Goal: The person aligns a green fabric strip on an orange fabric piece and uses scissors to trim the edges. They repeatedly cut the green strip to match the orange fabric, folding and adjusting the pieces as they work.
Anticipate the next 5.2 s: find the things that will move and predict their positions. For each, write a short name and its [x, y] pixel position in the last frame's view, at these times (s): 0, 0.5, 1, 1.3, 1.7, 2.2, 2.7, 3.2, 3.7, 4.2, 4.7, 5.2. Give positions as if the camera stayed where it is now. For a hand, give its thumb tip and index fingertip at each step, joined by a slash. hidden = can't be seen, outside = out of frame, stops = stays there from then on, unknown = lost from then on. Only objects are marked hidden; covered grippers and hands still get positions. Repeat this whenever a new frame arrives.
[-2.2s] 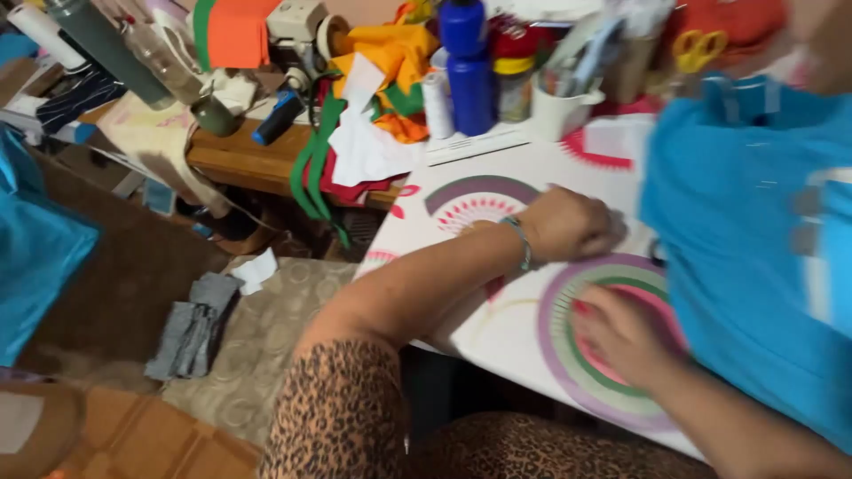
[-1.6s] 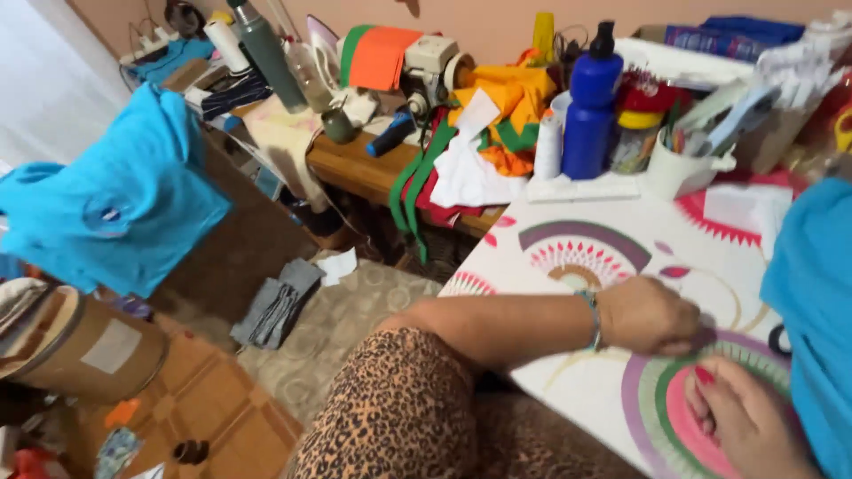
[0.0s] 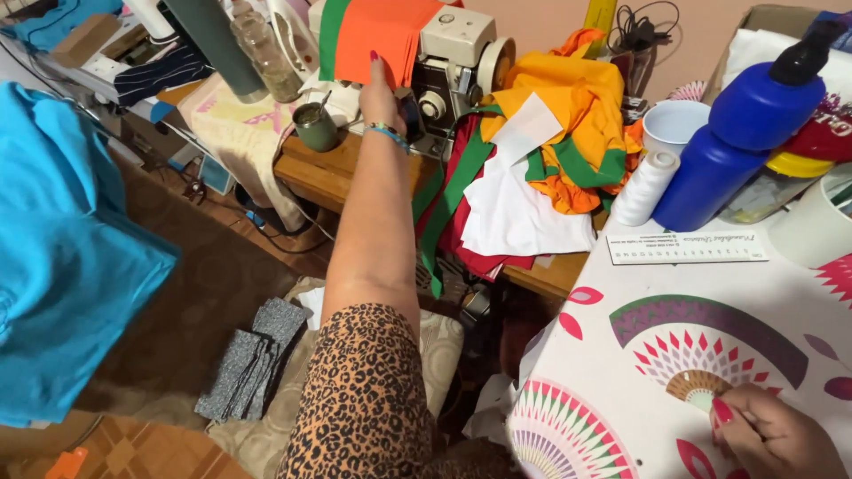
stack of orange fabric pieces with green trim: [373, 40] [456, 68] [815, 189] outside outside outside outside outside outside outside outside outside
right hand: [725, 420]/[713, 425] [730, 421]/[738, 432] [808, 392]/[744, 373] outside outside/[848, 415] [836, 426]/[844, 377] outside [848, 447]/outside outside [842, 436]/[847, 403] [839, 434]/outside [848, 439]/outside

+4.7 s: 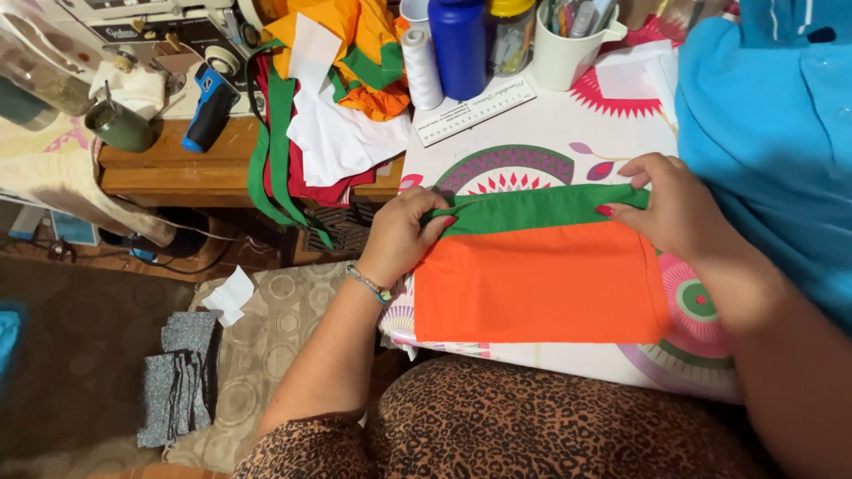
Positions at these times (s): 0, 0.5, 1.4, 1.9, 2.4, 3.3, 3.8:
stack of orange fabric pieces with green trim: [538, 269] [570, 282] [601, 308] [611, 340] [645, 333] [646, 338] [631, 368]
left hand: [450, 217]/[445, 211] [448, 220]/[448, 215] [503, 230]/[484, 209] [570, 218]/[588, 184] [606, 204]/[593, 199] [615, 205]/[599, 204] [601, 206]/[593, 197]
right hand: [610, 211]/[624, 176] [608, 211]/[625, 186] [636, 200]/[651, 185] [622, 213]/[624, 170] [628, 213]/[632, 176] [626, 215]/[631, 179] [617, 223]/[616, 209]

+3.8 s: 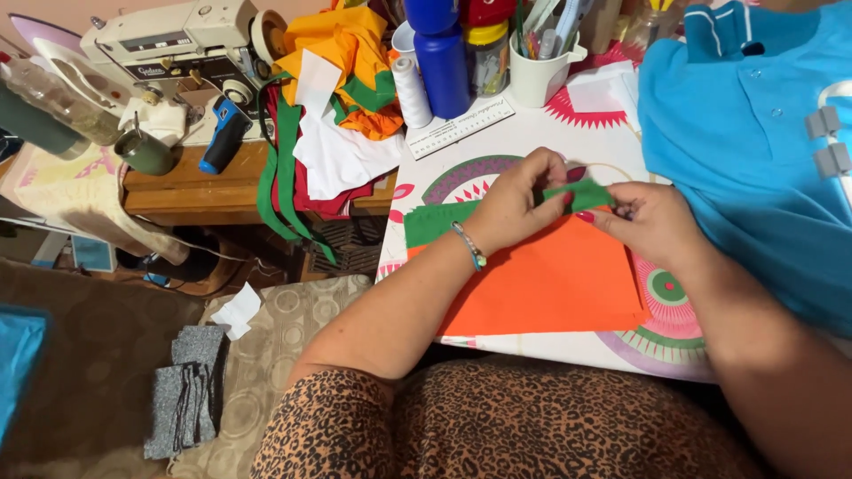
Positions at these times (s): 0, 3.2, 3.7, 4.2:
stack of orange fabric pieces with green trim: [543, 273] [355, 351] stops
orange fabric piece with green trim: hidden [536, 307] [506, 348] [522, 353]
left hand: [565, 195]/[557, 187] [562, 209]/[563, 217] [550, 265]/[563, 260] [566, 278]/[585, 273]
right hand: [589, 218]/[587, 205] [818, 369]/[811, 277] [655, 333]/[641, 288] [653, 337]/[644, 288]

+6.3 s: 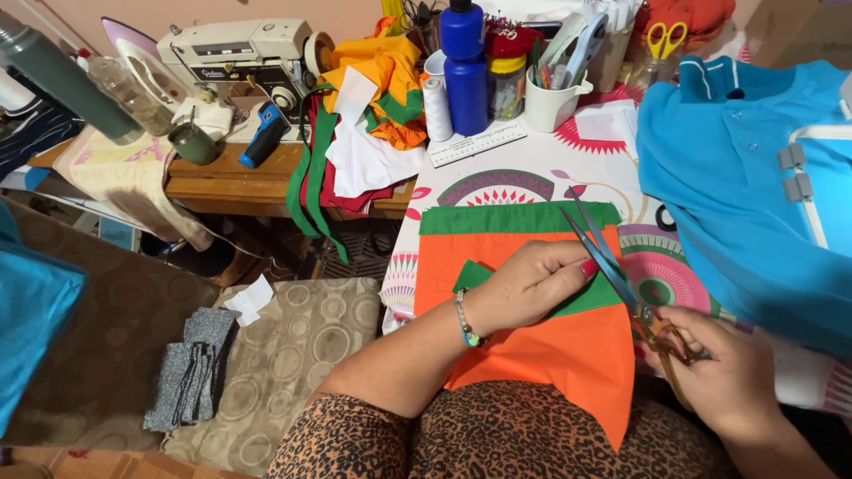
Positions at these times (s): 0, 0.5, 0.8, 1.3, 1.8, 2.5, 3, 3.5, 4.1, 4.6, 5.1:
orange fabric piece with green trim: [552, 342] [565, 358] [556, 360] [553, 227] [512, 174] stops
orange fabric piece with green trim: hidden hidden hidden hidden [530, 265] [530, 265] [530, 265] [533, 289] [535, 289] [519, 294] [505, 300]
large gold-handled scissors: [639, 310] [734, 330] [711, 314] [689, 310] [703, 330] [679, 264] [667, 295] [707, 284] [697, 307] [636, 297] [629, 292]
small green and orange fabric scrap: hidden hidden hidden [615, 325] [624, 340] [603, 326] hidden hidden hidden hidden hidden
left hand: [591, 265]/[613, 280] [599, 281]/[585, 296] [626, 345]/[608, 308] [555, 152]/[517, 157] [493, 243]/[495, 205] [498, 261]/[505, 236] [527, 227]/[523, 203] [558, 250]/[569, 218] [592, 226]/[578, 227] [561, 234]/[563, 234] [566, 243]/[543, 252]
right hand: [650, 342]/[664, 309] [700, 360]/[703, 334] [644, 352]/[655, 320] [644, 330]/[647, 319] [669, 348]/[666, 319] [636, 303]/[624, 292] [632, 337]/[615, 327] [665, 311]/[652, 297] [688, 346]/[693, 315] [647, 335]/[646, 298] [632, 338]/[626, 309]

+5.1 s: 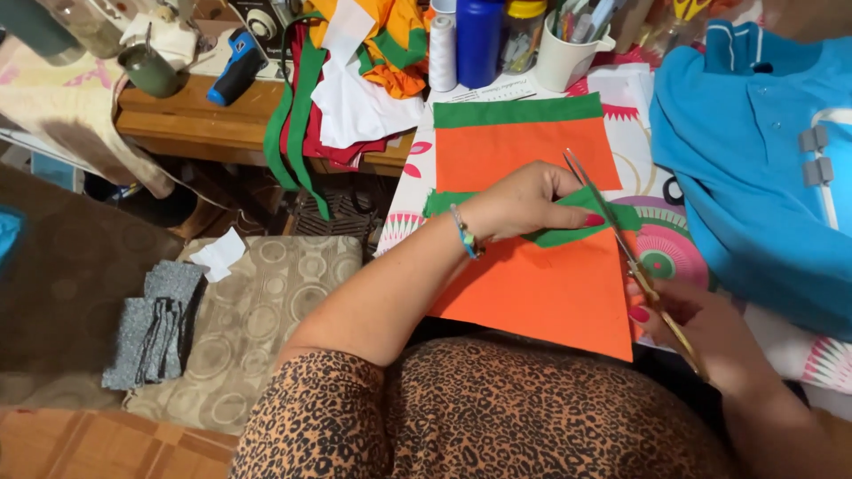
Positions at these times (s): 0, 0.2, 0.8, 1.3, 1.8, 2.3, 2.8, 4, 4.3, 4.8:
orange fabric piece with green trim: [539, 279] [527, 279] [527, 280] [527, 280] [533, 282] [537, 282] [539, 289] [564, 308] [564, 311] [548, 298]
large gold-handled scissors: [639, 271] [640, 267] [636, 265] [637, 267] [641, 264] [641, 263] [641, 256] [717, 329] [759, 261] [701, 213]
left hand: [596, 219]/[570, 228] [598, 217]/[587, 224] [595, 214]/[570, 222] [594, 211]/[563, 217] [590, 193]/[580, 211] [596, 192]/[581, 214] [602, 196]/[596, 218] [651, 246]/[649, 257] [583, 274]/[596, 276] [564, 268]/[575, 272]
right hand: [639, 317]/[633, 288] [637, 310]/[626, 288] [630, 309]/[629, 290] [635, 313]/[634, 300] [637, 308]/[632, 286] [635, 304]/[635, 281] [639, 303]/[631, 277] [689, 363]/[685, 357] [696, 288]/[702, 277] [656, 234]/[661, 222]

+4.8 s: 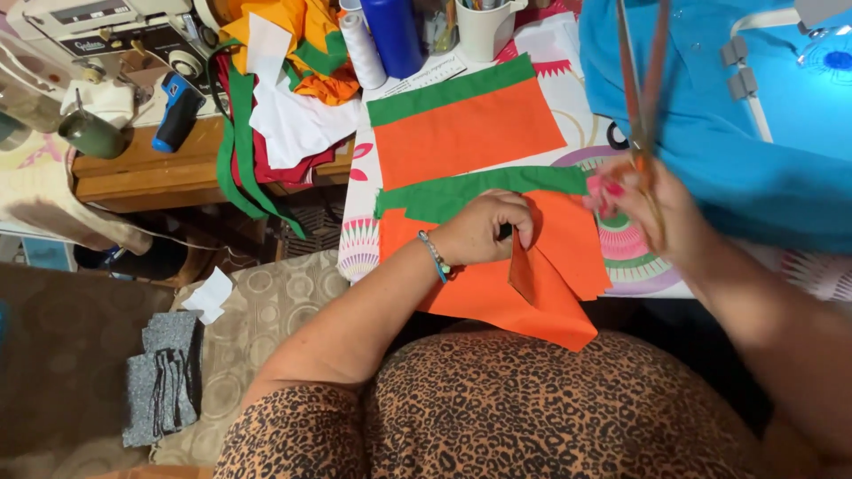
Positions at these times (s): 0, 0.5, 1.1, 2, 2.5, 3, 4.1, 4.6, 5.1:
orange fabric piece with green trim: [506, 277] [509, 265] [479, 124] [462, 117] stops
orange fabric piece with green trim: hidden hidden [493, 243] [491, 250] [492, 246] [502, 273] [500, 278] stops
large gold-handled scissors: [642, 157] [745, 259] [740, 257] [728, 240] [706, 254] [617, 262] [599, 251] [599, 247] [599, 244]
left hand: [518, 243]/[528, 245] [508, 202]/[513, 194] [473, 61]/[477, 61] [536, 185]/[528, 161] [549, 179]/[540, 191] [538, 209]/[549, 212] [542, 201]/[503, 214] [535, 199]/[495, 208] [532, 192]/[491, 208]
right hand: [603, 188]/[606, 175] [700, 304]/[675, 269] [679, 276]/[666, 278] [687, 277]/[669, 246] [674, 287]/[676, 248] [620, 308]/[629, 295] [582, 281]/[564, 273] [583, 287]/[580, 279] [601, 265]/[575, 283]

